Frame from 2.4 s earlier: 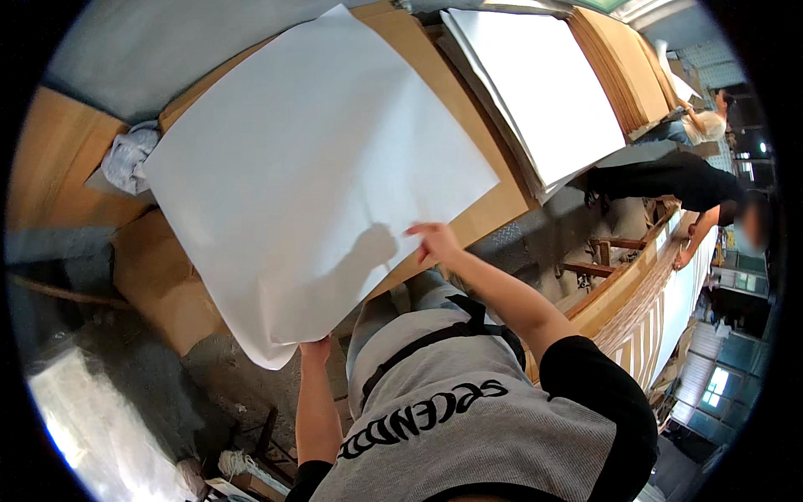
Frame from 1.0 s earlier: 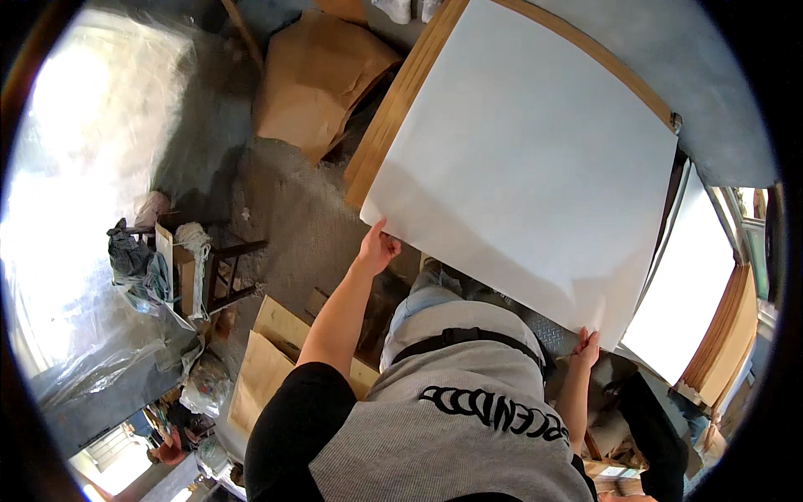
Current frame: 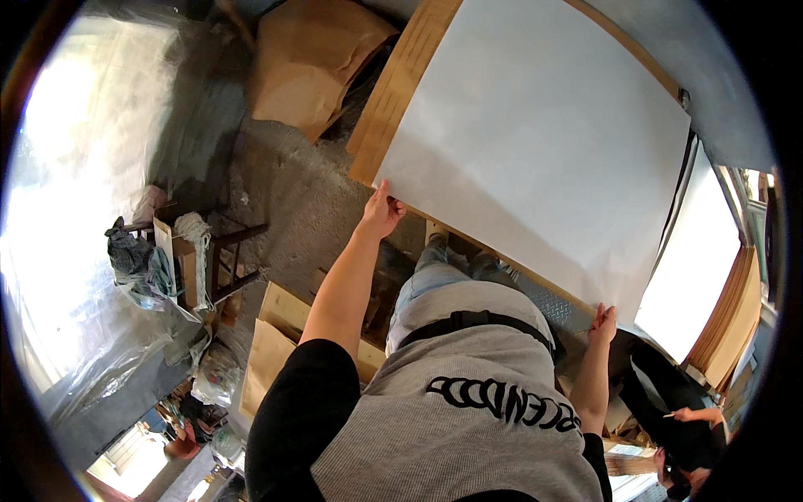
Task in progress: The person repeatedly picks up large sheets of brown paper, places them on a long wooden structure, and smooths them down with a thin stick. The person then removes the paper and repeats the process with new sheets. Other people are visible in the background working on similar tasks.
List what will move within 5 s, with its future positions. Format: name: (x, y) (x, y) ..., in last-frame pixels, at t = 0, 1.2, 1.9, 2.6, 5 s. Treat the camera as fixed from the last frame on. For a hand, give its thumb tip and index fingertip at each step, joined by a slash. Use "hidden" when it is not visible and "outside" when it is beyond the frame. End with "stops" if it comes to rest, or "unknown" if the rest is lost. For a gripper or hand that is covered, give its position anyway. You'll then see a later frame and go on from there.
thin wooden stick: hidden (576, 297) (588, 293) (600, 414) hidden
large white paper sheet: (540, 157) (556, 146) (572, 156) (691, 349) hidden
bunch of brown paper sheets: (399, 94) (431, 44) (468, 43) (668, 342) outside
left hand: (384, 181)/(395, 188) (362, 172)/(370, 183) (400, 180)/(402, 188) unknown
right hand: (615, 307)/(608, 309) (573, 291)/(566, 294) (583, 285)/(569, 291) (621, 403)/(615, 394) unknown

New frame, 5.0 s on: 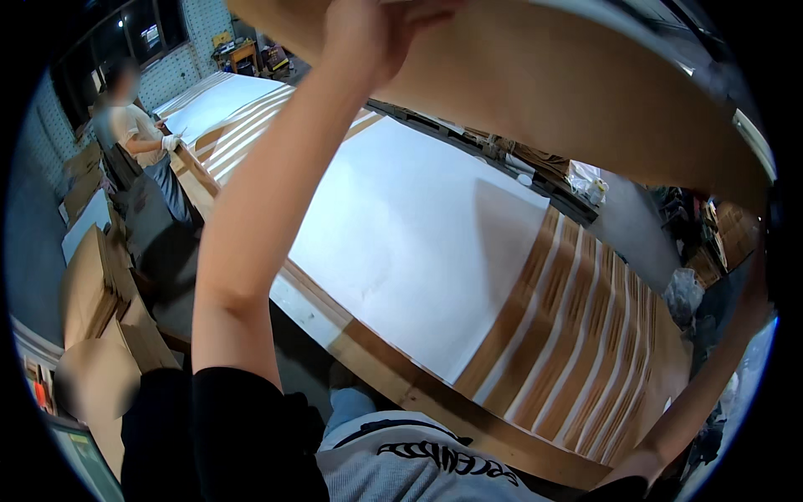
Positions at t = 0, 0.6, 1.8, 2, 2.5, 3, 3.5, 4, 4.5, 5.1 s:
thin wooden stick: hidden (442, 403) (454, 399) (458, 396) (458, 396) (450, 396) (449, 396) (447, 393) (445, 391) (459, 412)
large white paper sheet: (652, 31) (387, 244) (365, 227) (356, 228) (361, 230) (359, 228) (364, 218) (370, 229) (389, 256) (416, 253)
bunch of brown paper sheets: (565, 94) (309, 176) (303, 187) (300, 188) (300, 192) (295, 189) (300, 185) (301, 175) (299, 177) (311, 171)
left hand: outside (294, 258)/(302, 260) (256, 252)/(259, 256) (248, 250)/(249, 256) (251, 255)/(253, 260) (247, 248)/(248, 257) (248, 249)/(248, 258) (263, 243)/(260, 238) (306, 305)/(310, 296) (307, 304)/(308, 293)

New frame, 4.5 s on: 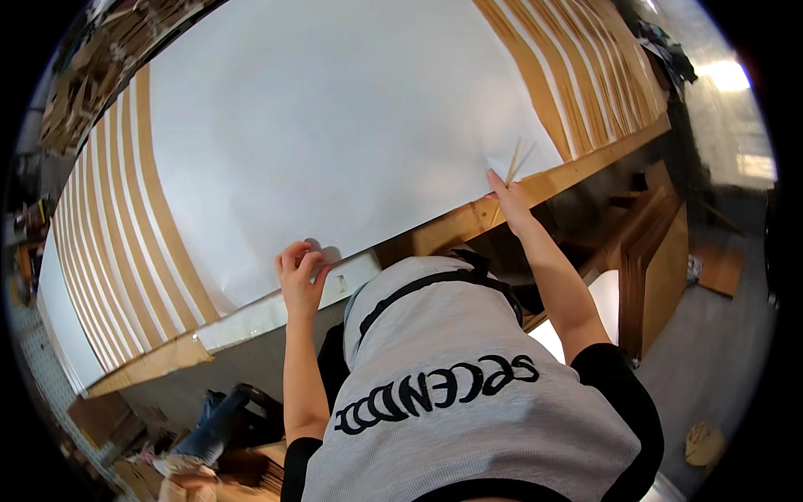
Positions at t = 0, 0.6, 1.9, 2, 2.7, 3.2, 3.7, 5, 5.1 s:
thin wooden stick: (507, 179) (533, 186) (519, 172) (520, 174) (576, 246) (606, 249) (643, 250) (670, 255) (671, 262)
large white paper sheet: (339, 132) (368, 96) (402, 91) (410, 89) (506, 58) hidden hidden hidden hidden
bunch of brown paper sheets: (157, 207) (156, 188) (166, 174) (171, 167) hidden hidden hidden hidden hidden
left hand: (328, 268)/(321, 259) (326, 265)/(315, 258) (316, 270)/(306, 264) (315, 270)/(306, 264) (553, 231)/(554, 226) (574, 203)/(571, 201) (643, 173)/(641, 173) (669, 161)/(667, 162) (665, 162)/(664, 162)
right hand: (492, 174)/(485, 185) (521, 176)/(512, 186) (513, 180)/(507, 195) (518, 183)/(513, 198) (578, 240)/(570, 243) (610, 249)/(604, 249) (644, 252)/(640, 254) (671, 253)/(668, 253) (672, 257)/(669, 258)

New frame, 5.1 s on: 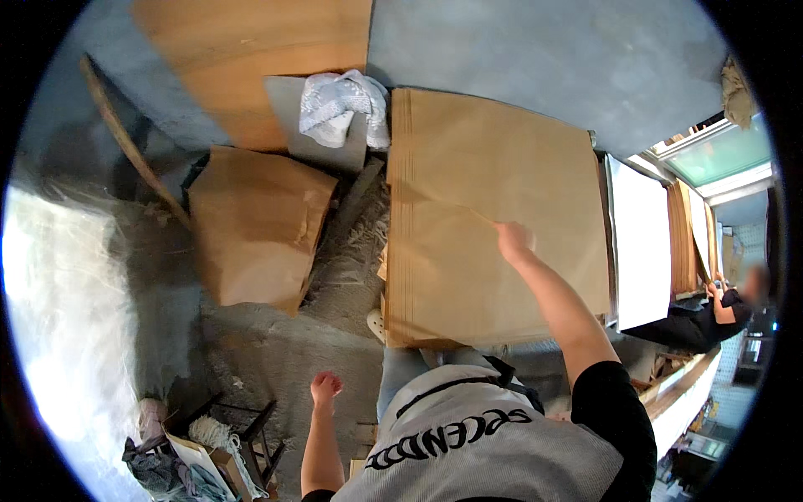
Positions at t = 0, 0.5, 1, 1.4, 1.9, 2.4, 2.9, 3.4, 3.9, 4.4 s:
thin wooden stick: (492, 222) (468, 215) (452, 231) (470, 258) (497, 268) (485, 281) (519, 321) (529, 331) (573, 326) (576, 327)
bunch of brown paper sheets: (496, 216) (499, 214) (498, 218) (503, 217) (502, 217) (500, 221) (504, 238) (507, 247) (512, 249) (493, 249)
left hand: (331, 373)/(334, 372) (335, 354)/(338, 355) (357, 336)/(357, 333) (407, 339)/(418, 325) (398, 341)/(413, 332) (402, 298)/(404, 293) (415, 263)/(411, 259) (480, 328)/(476, 324) (453, 334)/(456, 339) (464, 333)/(466, 340)
right hand: (486, 230)/(484, 229) (474, 224)/(473, 223) (474, 238)/(462, 230) (489, 264)/(476, 253) (500, 280)/(491, 268) (499, 295)/(494, 285) (523, 331)/(523, 320) (533, 345)/(531, 348) (568, 326)/(565, 335) (573, 325)/(570, 330)

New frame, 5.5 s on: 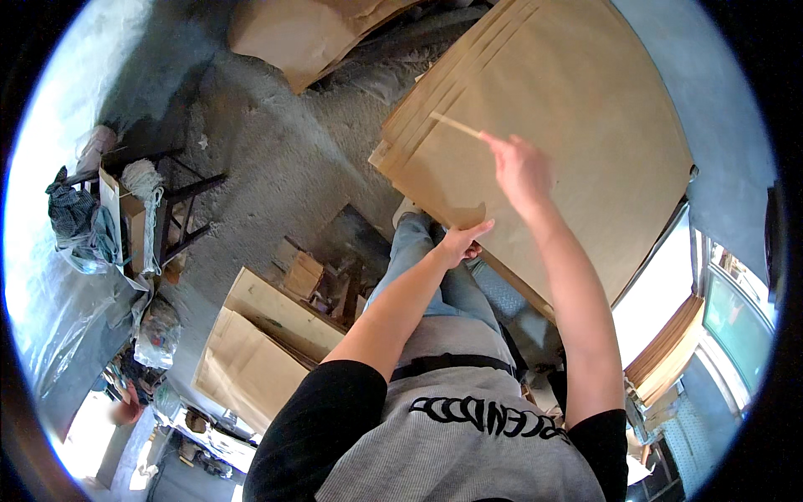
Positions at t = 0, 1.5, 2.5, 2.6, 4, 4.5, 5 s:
thin wooden stick: (477, 134) (536, 244) (542, 312) (545, 321) (630, 266) (451, 164) (355, 244)
bunch of brown paper sheets: (558, 144) (545, 166) (558, 171) (560, 175) (562, 137) (536, 45) (626, 40)
large white paper sheet: (652, 289) (652, 289) (652, 289) (652, 289) (622, 282) (580, 210) (561, 162)
left hand: (491, 223)/(483, 229) (476, 222)/(473, 230) (443, 190)/(437, 200) (444, 191)/(437, 201) (457, 210)/(450, 208) (466, 213)/(467, 215) (445, 221)/(445, 223)
right hand: (498, 155)/(486, 143) (537, 240)/(535, 244) (541, 314)/(532, 313) (542, 320)/(534, 318) (625, 269)/(619, 265) (456, 200)/(460, 197) (391, 252)/(391, 237)

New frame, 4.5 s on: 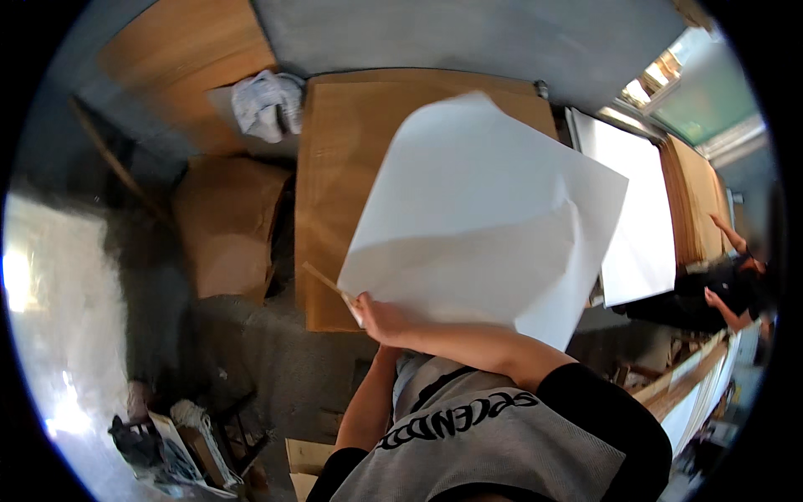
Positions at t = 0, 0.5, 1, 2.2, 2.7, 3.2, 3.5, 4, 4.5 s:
thin wooden stick: (341, 294) (325, 380) (524, 292) hidden hidden hidden (545, 314) stops
bunch of brown paper sheets: (345, 163) (386, 87) (512, 297) (316, 242) (317, 247) (303, 236) (312, 206) (320, 192) (318, 193)
large white paper sheet: (483, 226) (441, 212) (443, 192) (450, 224) (454, 229) (455, 227) (458, 223) (457, 221) (458, 214)
left hand: (401, 309)/(407, 309) (391, 326)/(397, 326) (389, 316)/(396, 316) (347, 320)/(353, 323) (341, 320)/(347, 322) (334, 320)/(342, 325) (325, 321)/(331, 325) stops
right hand: (361, 312)/(366, 307) (354, 371)/(349, 362) (522, 289)/(513, 287) (564, 298)/(561, 301) (563, 301)/(560, 308) (578, 310)/(568, 313) (537, 315)/(529, 322) stops

